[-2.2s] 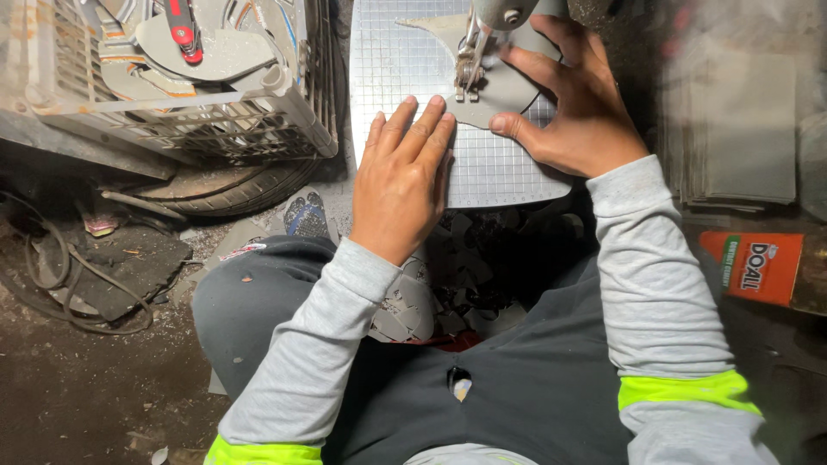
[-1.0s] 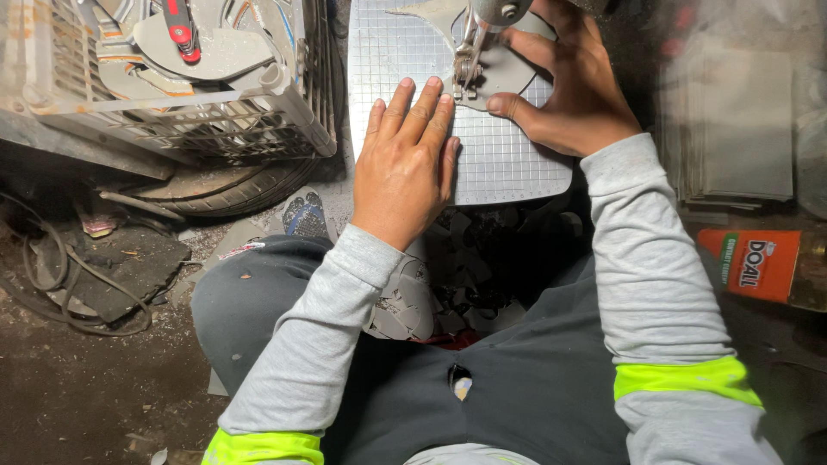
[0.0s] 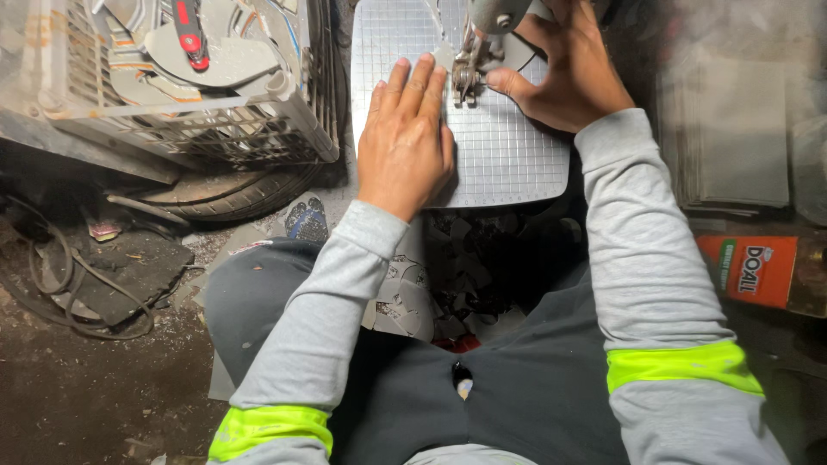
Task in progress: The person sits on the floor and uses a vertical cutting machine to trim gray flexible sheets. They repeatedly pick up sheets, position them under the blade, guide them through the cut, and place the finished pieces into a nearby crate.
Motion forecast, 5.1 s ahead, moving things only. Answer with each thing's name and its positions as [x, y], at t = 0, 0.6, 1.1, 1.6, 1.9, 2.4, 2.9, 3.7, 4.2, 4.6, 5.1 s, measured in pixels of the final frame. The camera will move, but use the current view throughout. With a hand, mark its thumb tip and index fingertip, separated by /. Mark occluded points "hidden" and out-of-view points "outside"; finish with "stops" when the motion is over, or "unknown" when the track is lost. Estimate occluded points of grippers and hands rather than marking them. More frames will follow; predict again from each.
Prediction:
gray curved sheet piece: [501, 54] [501, 148] [496, 144] [492, 144] [489, 144] [492, 140] [493, 135] [486, 128] [481, 125] [477, 122] [474, 118]
small triangular gray offcut: [443, 58] [358, 76] stops
left hand: [438, 126]/[434, 70] [472, 198]/[476, 169] [471, 172]/[451, 144] [465, 164]/[446, 133] [465, 162]/[446, 129] [468, 155]/[449, 125] [468, 150]/[452, 120] [520, 211]/[484, 151] [511, 203]/[473, 146] [499, 195]/[464, 139] [492, 185]/[457, 130]
right hand: [494, 82]/[512, 27] [496, 179]/[516, 118] [536, 179]/[541, 132] [533, 178]/[537, 136] [532, 177]/[538, 136] [530, 172]/[539, 133] [531, 170]/[540, 131] [522, 165]/[535, 126] [510, 163]/[528, 128] [498, 162]/[519, 131] [490, 160]/[512, 133]

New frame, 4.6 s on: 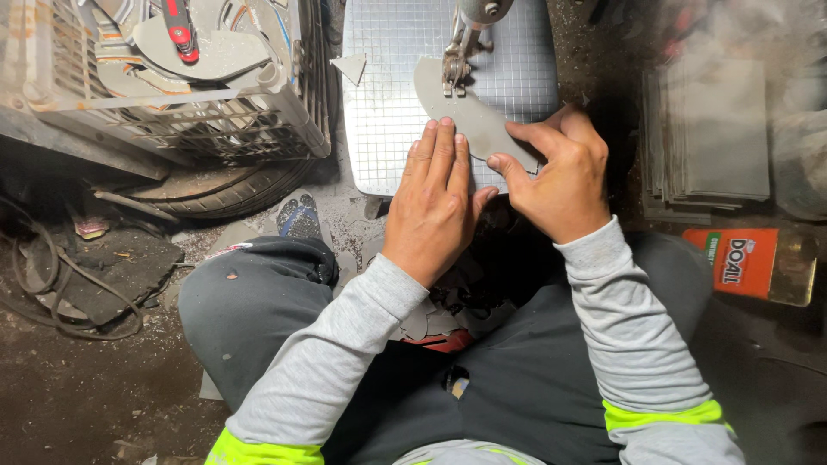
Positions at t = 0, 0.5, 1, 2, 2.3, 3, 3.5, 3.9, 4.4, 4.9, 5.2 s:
gray curved sheet piece: [470, 116] [468, 112] [459, 110] [453, 109] [452, 105] [451, 99] [451, 95] [450, 91] [452, 86] [454, 77] [456, 75]
left hand: [493, 191]/[458, 134] [485, 181]/[451, 125] [471, 196]/[448, 137] [485, 173]/[446, 129] [477, 174]/[450, 138] [457, 165]/[443, 131] [437, 160]/[432, 124] [420, 145]/[423, 111] [408, 132]/[418, 108] [433, 125]/[416, 114] [429, 115]/[415, 107]
right hand: [492, 158]/[513, 126] [484, 156]/[506, 128] [472, 151]/[494, 128] [505, 104]/[498, 67] [496, 98]/[474, 60] [497, 94]/[474, 59] [485, 82]/[485, 61] [481, 80]/[493, 64] [483, 84]/[503, 71] [484, 87]/[509, 71] [486, 87]/[512, 75]

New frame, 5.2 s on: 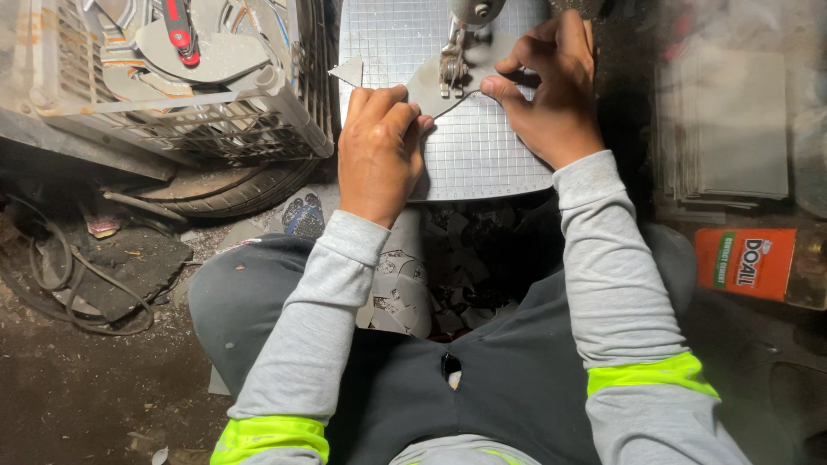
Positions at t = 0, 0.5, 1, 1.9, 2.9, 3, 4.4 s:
gray curved sheet piece: [456, 79] [467, 73] [469, 72] [491, 66] hidden hidden hidden
left hand: [429, 119]/[415, 111] [414, 100]/[408, 95] [415, 92]/[409, 85] [405, 64]/[418, 51] [429, 243]/[428, 240] [436, 231]/[425, 228] [462, 238]/[441, 235]
right hand: [486, 90]/[513, 78] [485, 97]/[520, 86] [487, 96]/[520, 92] [487, 96]/[541, 34] [460, 261]/[458, 250] [451, 260]/[449, 250] [425, 253]/[425, 248]

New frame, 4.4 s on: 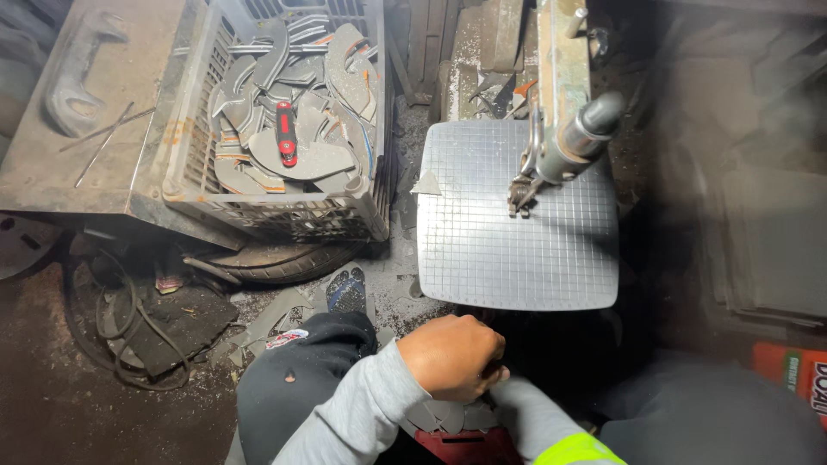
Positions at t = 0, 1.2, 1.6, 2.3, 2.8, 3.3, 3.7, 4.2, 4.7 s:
gray curved sheet with tan back: hidden [569, 277] [604, 361] [560, 256] [544, 236] [534, 215] stops
left hand: [503, 381]/[481, 370] [489, 285]/[486, 255] [479, 326]/[501, 292] [462, 295]/[484, 273] [493, 290]/[493, 278] [483, 279]/[494, 264] stops
right hand: [456, 348]/[456, 341] [580, 309]/[604, 261] [652, 389]/[606, 324] [557, 291]/[590, 251] [525, 297]/[560, 235] [526, 274]/[549, 222] stops

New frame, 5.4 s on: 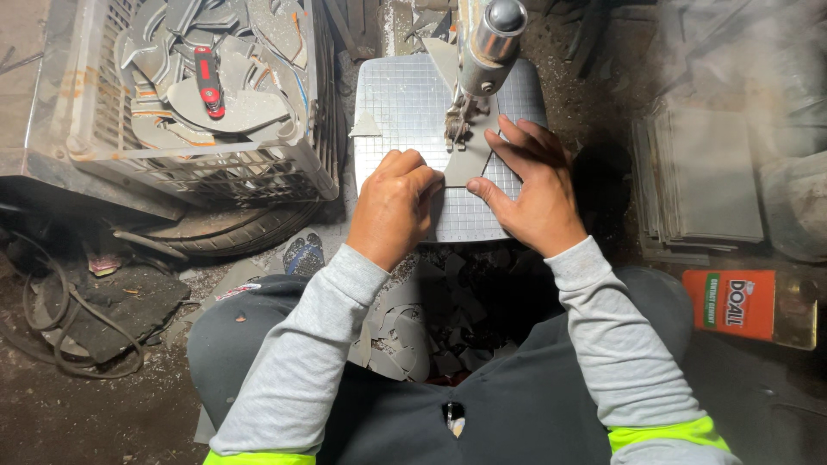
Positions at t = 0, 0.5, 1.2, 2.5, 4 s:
gray curved sheet with tan back: [477, 125] [476, 122] [479, 119] [478, 113] [494, 124]
left hand: [428, 192]/[437, 181] [433, 183]/[438, 177] [435, 178]/[438, 174] [434, 166]/[434, 162] [433, 144]/[426, 134]
right hand: [470, 189]/[489, 138] [470, 184]/[490, 134] [473, 178]/[492, 124] [471, 174]/[490, 122] [481, 163]/[508, 81]

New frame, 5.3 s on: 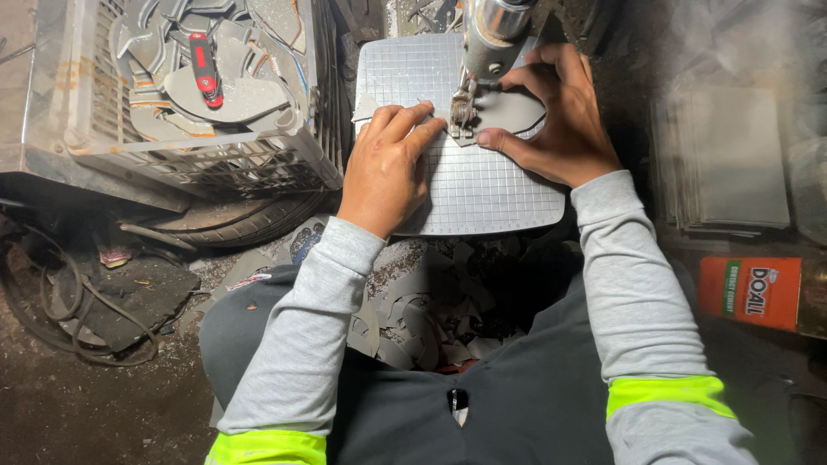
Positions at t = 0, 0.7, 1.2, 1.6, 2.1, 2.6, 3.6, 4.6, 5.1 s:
gray curved sheet with tan back: [509, 111] [511, 107] [510, 100] [517, 95] [555, 185] [522, 223] [500, 166] stops
left hand: [417, 161]/[440, 119] [424, 134]/[440, 114] [437, 98]/[439, 91] [420, 103]/[418, 102] [373, 179]/[355, 187] [449, 213]/[472, 188] [444, 166]/[442, 156] [435, 159]/[439, 149] [434, 154]/[437, 150]
right hand: [481, 146]/[509, 92] [478, 138]/[508, 86] [476, 132]/[514, 77] [488, 116]/[516, 73] [531, 191]/[583, 120] [522, 260]/[519, 185] [499, 190]/[510, 157] [496, 187]/[506, 156] [493, 183]/[503, 153]

